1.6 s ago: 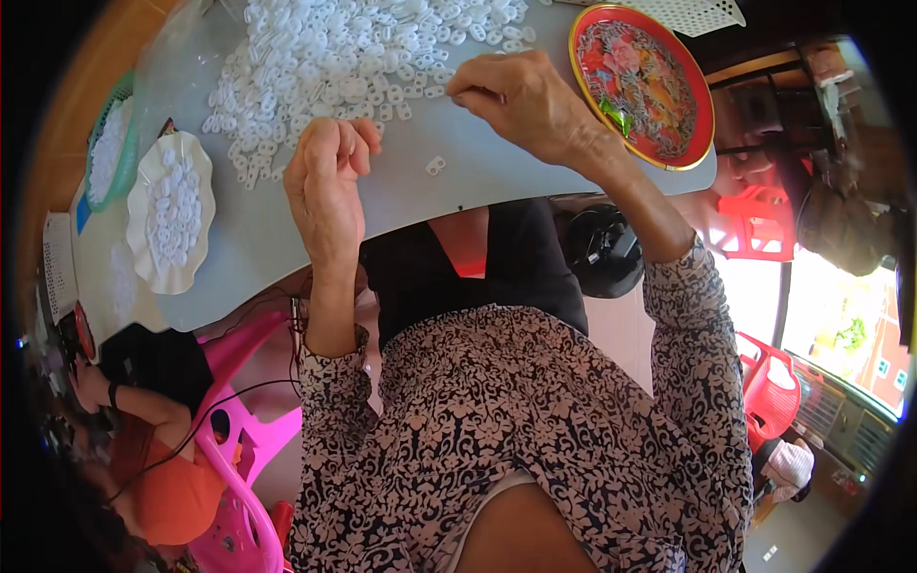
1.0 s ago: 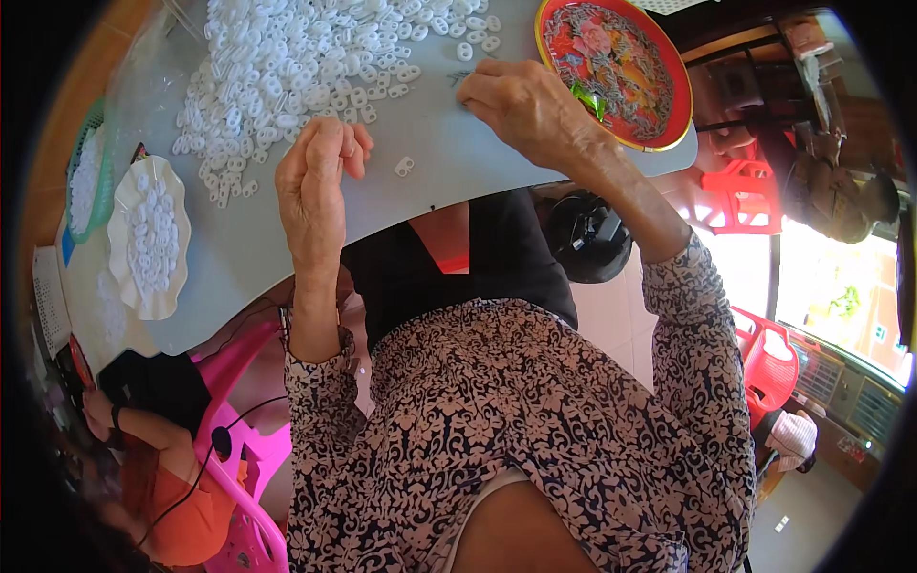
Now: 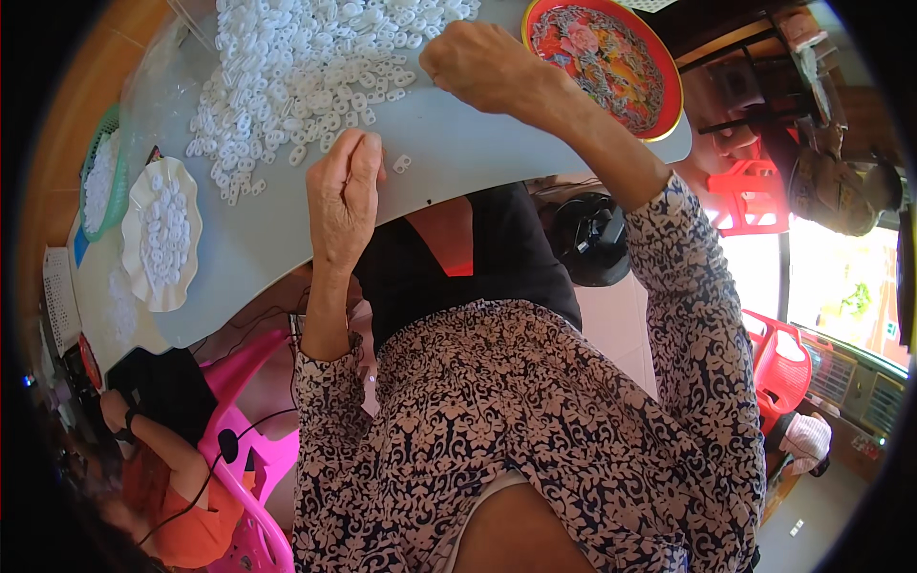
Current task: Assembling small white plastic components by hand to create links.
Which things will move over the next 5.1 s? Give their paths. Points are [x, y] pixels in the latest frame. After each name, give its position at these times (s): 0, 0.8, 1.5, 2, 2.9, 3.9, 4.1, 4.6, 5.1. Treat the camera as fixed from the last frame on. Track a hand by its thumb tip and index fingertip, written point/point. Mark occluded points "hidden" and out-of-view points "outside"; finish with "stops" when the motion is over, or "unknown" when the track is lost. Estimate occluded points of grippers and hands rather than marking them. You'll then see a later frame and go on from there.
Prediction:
white oval plastic link piece: [403, 163] [402, 162] [399, 133] [408, 135] stops
left hand: [372, 134]/[374, 160] [360, 132]/[366, 146] [387, 127]/[391, 130] [403, 137]/[406, 137] stops
right hand: [449, 65]/[451, 65] [412, 159]/[412, 148] [420, 127]/[410, 112] [429, 126]/[428, 124] [453, 68]/[458, 61] [469, 60]/[460, 60] [458, 38]/[452, 39] [444, 43]/[446, 40] [468, 58]/[472, 57]

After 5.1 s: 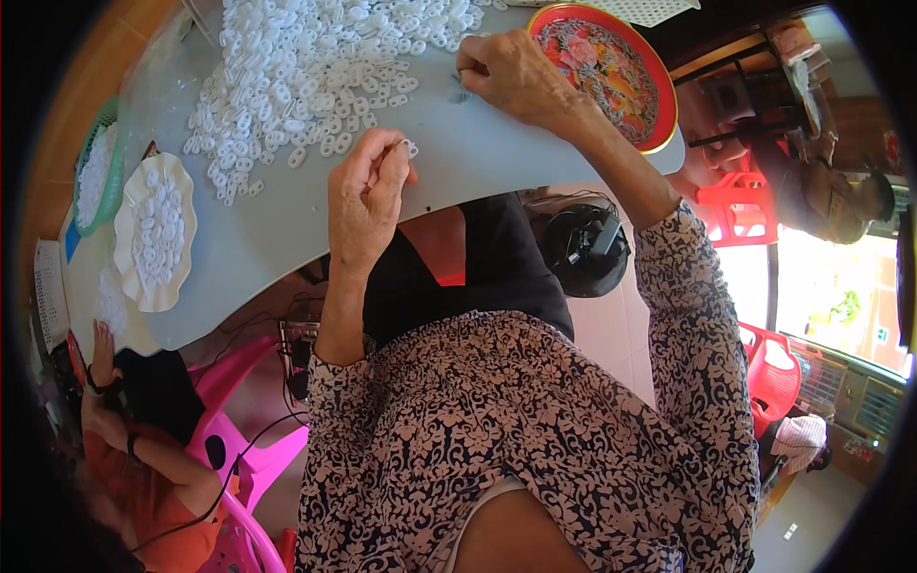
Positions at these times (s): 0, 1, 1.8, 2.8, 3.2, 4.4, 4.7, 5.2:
right hand: [468, 68]/[472, 67] [481, 97]/[494, 92] [475, 103]/[478, 97] [464, 135]/[464, 126] [439, 137]/[442, 128] [415, 149]/[413, 139] [426, 144]/[421, 130] [424, 142]/[424, 132]

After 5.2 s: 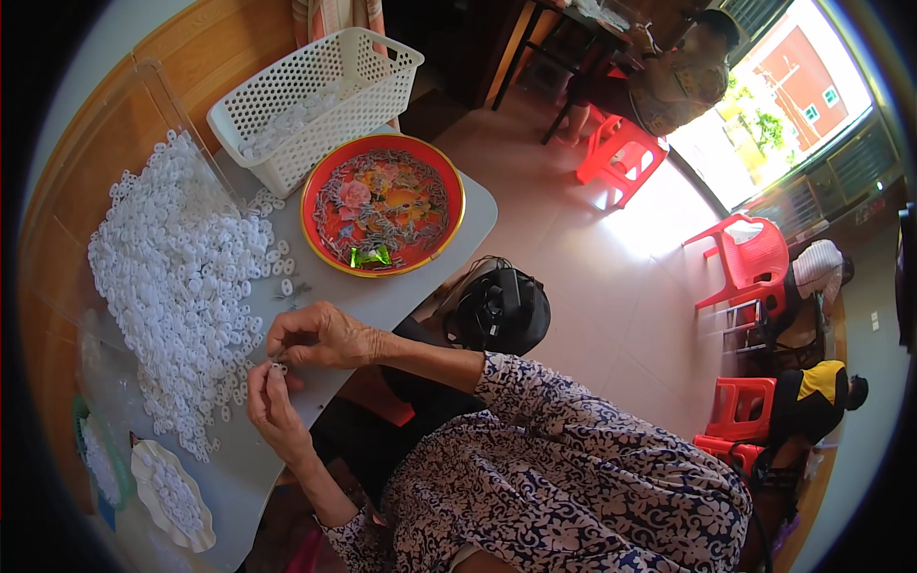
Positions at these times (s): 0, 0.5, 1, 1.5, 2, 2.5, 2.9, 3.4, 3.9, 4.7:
left hand: [270, 371]/[275, 364] [270, 373]/[275, 366] [277, 360]/[283, 353] [279, 362]/[287, 358] [282, 359]/[290, 354] [288, 357]/[294, 355] [283, 361]/[291, 357] [288, 360]/[294, 349] [284, 357]/[292, 354] [252, 323]/[249, 312]
right hand: [288, 360]/[283, 354] [288, 361]/[279, 353] [293, 342]/[278, 332] [293, 347]/[280, 335] [291, 347]/[280, 337] [286, 347]/[291, 341] [283, 341]/[290, 339] [287, 348]/[293, 343] [288, 351]/[295, 346] [282, 351]/[285, 346]

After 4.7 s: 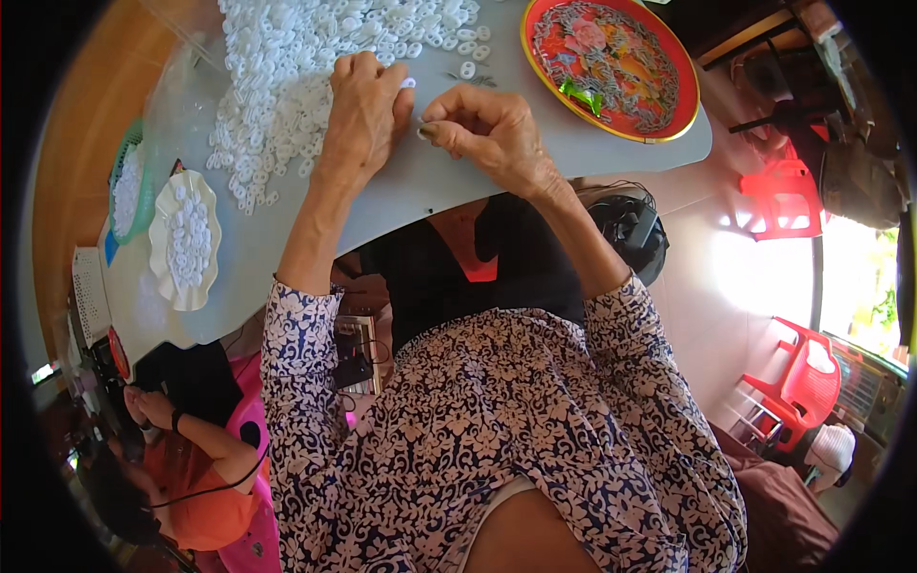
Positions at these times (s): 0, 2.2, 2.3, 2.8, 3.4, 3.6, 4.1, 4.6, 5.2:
white oval plastic link piece: [423, 132] [433, 126] [432, 126] [428, 126] [436, 130] [439, 133] [442, 135] [443, 134] [437, 119]
white oval plastic link cap: [408, 83] [430, 108] [430, 108] [429, 112] [437, 122] [440, 126] [443, 129] [444, 129] [436, 115]
left hand: [400, 90]/[404, 77] [416, 106]/[420, 119] [418, 106]/[421, 120] [413, 103]/[417, 126] [421, 109]/[428, 123] [426, 115]/[429, 130] [426, 117]/[432, 139] [426, 116]/[430, 143] [418, 113]/[428, 132]
right hand: [428, 129]/[432, 126] [441, 121]/[430, 98] [442, 121]/[431, 98] [427, 131]/[426, 99] [427, 141]/[444, 118] [428, 147]/[447, 127] [428, 148]/[451, 128] [429, 145]/[448, 128] [450, 114]/[438, 106]

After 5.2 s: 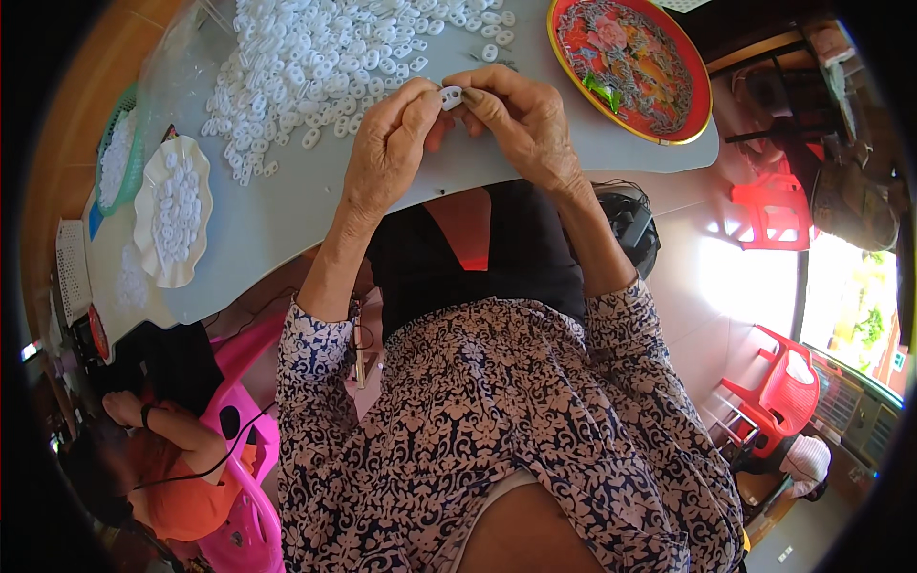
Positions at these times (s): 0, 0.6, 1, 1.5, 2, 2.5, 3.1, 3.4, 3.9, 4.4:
left hand: [432, 93]/[439, 113] [148, 217]/[157, 206] [190, 171]/[204, 156] [356, 128]/[384, 124] [403, 118]/[425, 130] [426, 122]/[436, 128] [429, 126]/[439, 131] [430, 125]/[440, 130] [422, 100]/[432, 103] [407, 113]/[411, 106]
right hand: [464, 96]/[452, 88] [464, 96]/[452, 93] [506, 46]/[502, 38] [432, 58]/[426, 52] [436, 62]/[437, 56] [435, 65]/[429, 58] [425, 66]/[421, 59] [429, 79]/[429, 73] [433, 99]/[423, 98] [462, 79]/[463, 78]

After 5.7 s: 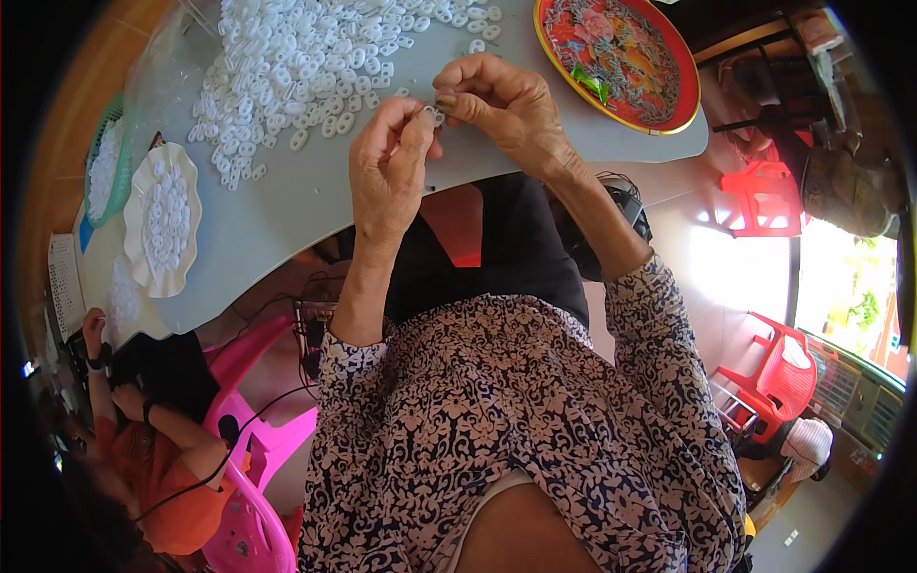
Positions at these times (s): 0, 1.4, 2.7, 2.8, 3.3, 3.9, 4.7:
white oval plastic link cap: hidden hidden hidden hidden [367, 64] [385, 65] [433, 106]
left hand: [429, 113]/[431, 120] [437, 112]/[443, 112] [357, 66]/[360, 54] [354, 63]/[357, 52] [352, 68]/[364, 50] [378, 79]/[378, 67] [423, 102]/[425, 110]
right hand: [445, 102]/[438, 89] [445, 103]/[447, 107] [441, 107]/[430, 90] [443, 106]/[432, 87] [445, 112]/[449, 102] [451, 104]/[437, 91] [447, 106]/[435, 93]

